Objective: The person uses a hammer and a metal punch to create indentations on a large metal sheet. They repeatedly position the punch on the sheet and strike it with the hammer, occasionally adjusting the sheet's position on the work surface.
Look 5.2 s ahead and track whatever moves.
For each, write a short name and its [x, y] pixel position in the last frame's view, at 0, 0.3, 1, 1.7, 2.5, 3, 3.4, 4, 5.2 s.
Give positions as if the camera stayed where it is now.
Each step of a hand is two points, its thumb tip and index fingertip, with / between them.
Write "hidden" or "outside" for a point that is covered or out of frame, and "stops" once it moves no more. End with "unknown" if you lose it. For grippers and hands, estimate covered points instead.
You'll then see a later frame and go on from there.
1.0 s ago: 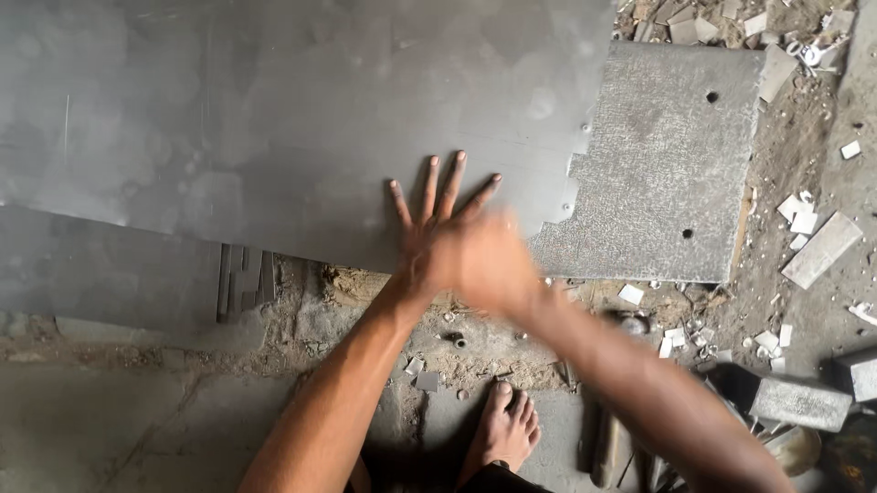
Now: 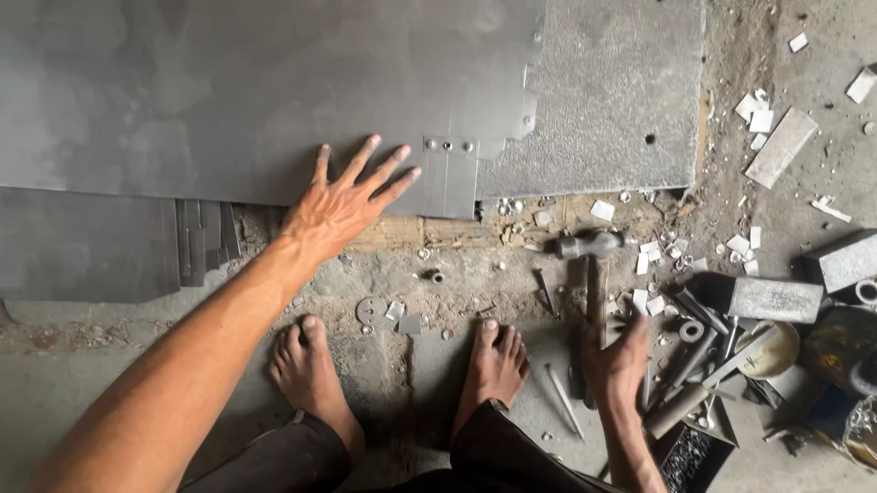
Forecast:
large gray metal sheet: [260, 93] [255, 87] [250, 84] [275, 96] [266, 48] [270, 52] [269, 52] [274, 52] [296, 86]
ball-peen hammer with wooden handle: [595, 308] [592, 308] [521, 152] [618, 240] stops
short dark metal punch: [544, 290] [544, 290] [544, 290] [539, 279] [554, 249] [562, 260] [570, 270] stops
long thin steel punch: [565, 400] [565, 400] [565, 400] [565, 400] [565, 400] [565, 400] [565, 400] [565, 400] [547, 404]
left hand: [344, 196]/[415, 166] [349, 187]/[421, 165] [351, 177]/[430, 148] [355, 174]/[430, 142] [355, 194]/[444, 150] [382, 231]/[454, 180] [380, 226]/[452, 179] [375, 223]/[455, 175] [386, 211]/[455, 183]
right hand: [592, 327]/[624, 305] [581, 336]/[598, 322] [529, 207]/[545, 160] [542, 292]/[535, 276] [529, 261]/[529, 243] [494, 188]/[487, 182] [490, 186]/[480, 180] [495, 188]/[496, 204] [532, 348]/[541, 338]

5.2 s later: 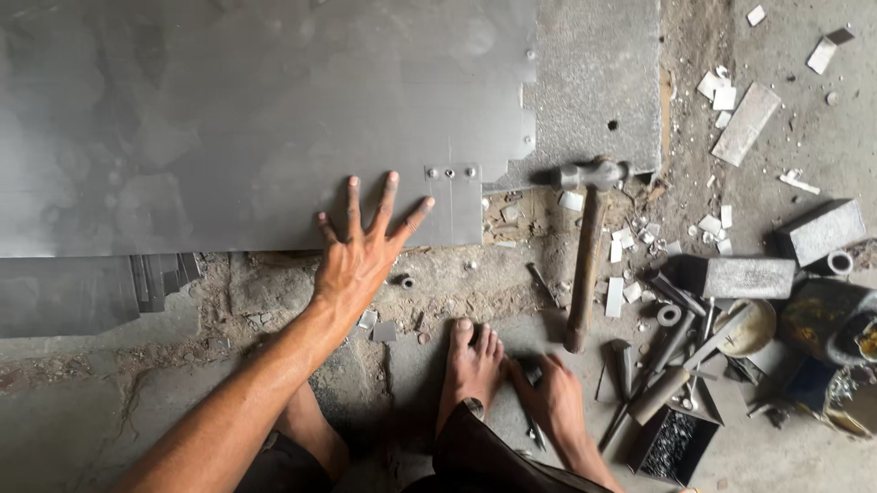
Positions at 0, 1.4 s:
large gray metal sheet: [260, 120] [242, 128]
long thin steel punch: [533, 411] [455, 159]
left hand: [361, 232]/[425, 200] [388, 267]/[430, 220]
right hand: [518, 355]/[526, 344] [458, 167]/[454, 156]

